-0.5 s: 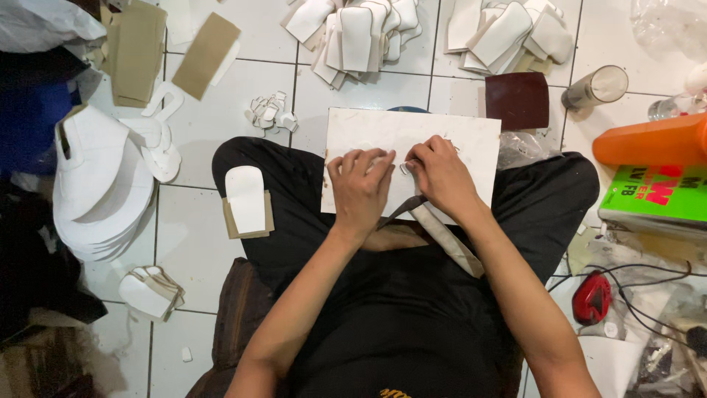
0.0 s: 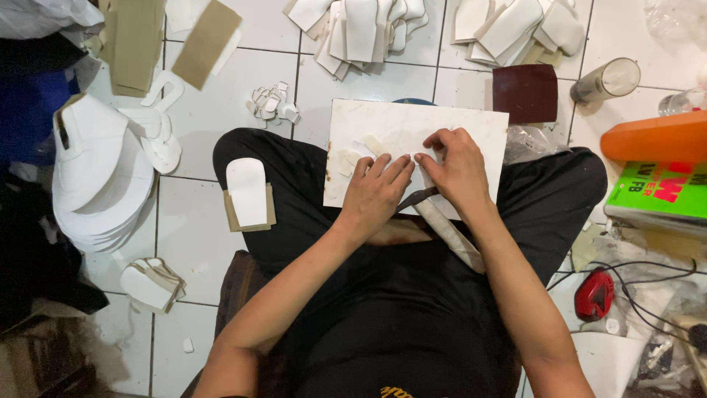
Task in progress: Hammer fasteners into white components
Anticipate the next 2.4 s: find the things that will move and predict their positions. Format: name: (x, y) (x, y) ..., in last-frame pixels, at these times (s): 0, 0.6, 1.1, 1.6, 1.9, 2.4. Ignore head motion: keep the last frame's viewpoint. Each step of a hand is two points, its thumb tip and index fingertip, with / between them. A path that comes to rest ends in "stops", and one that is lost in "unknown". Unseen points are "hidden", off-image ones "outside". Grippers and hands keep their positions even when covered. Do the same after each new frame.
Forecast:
hammer with pale wrapped handle: (440, 224) (437, 219) (451, 183) (438, 186) (439, 183) (437, 179)
right hand: (420, 157)/(428, 145) (427, 230)/(445, 208) (453, 188)/(443, 179) (439, 184)/(437, 188) (441, 184)/(436, 188) (440, 178)/(436, 186)

